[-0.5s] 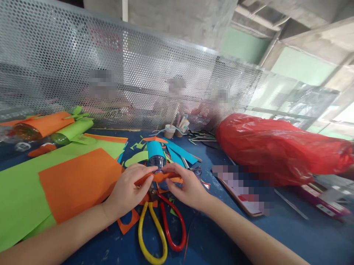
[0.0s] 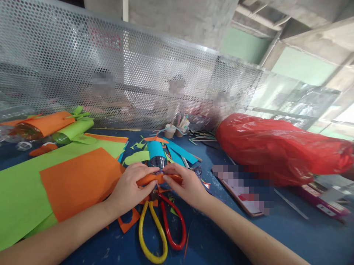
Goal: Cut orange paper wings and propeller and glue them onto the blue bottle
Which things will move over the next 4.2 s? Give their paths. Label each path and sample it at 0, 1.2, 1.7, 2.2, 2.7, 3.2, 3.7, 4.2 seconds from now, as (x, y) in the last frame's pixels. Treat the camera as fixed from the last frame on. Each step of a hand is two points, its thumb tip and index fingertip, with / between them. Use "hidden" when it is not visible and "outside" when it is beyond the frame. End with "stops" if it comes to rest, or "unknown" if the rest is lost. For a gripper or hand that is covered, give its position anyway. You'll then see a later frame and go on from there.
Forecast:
orange paper sheet: (81, 182) (81, 182) (79, 175) (74, 176) (111, 209) (113, 213) stops
scissors with yellow and red handles: (159, 216) (159, 216) (153, 202) (161, 193) (162, 187) stops
orange paper propeller: (159, 178) (159, 169) (163, 168) stops
left hand: (154, 178)/(160, 170) (134, 162)/(133, 166) (115, 193)/(115, 177) (106, 185)/(104, 194) (108, 258)/(128, 249) (78, 263)/(85, 255) (77, 254)/(88, 229) (80, 252)/(85, 239)
right hand: (165, 177)/(162, 172) (170, 174)/(164, 160) (158, 223)/(154, 218) (165, 192)/(161, 187) (149, 229)/(139, 224) (142, 243)/(142, 237) (147, 232)/(135, 238) (142, 241)/(149, 255)

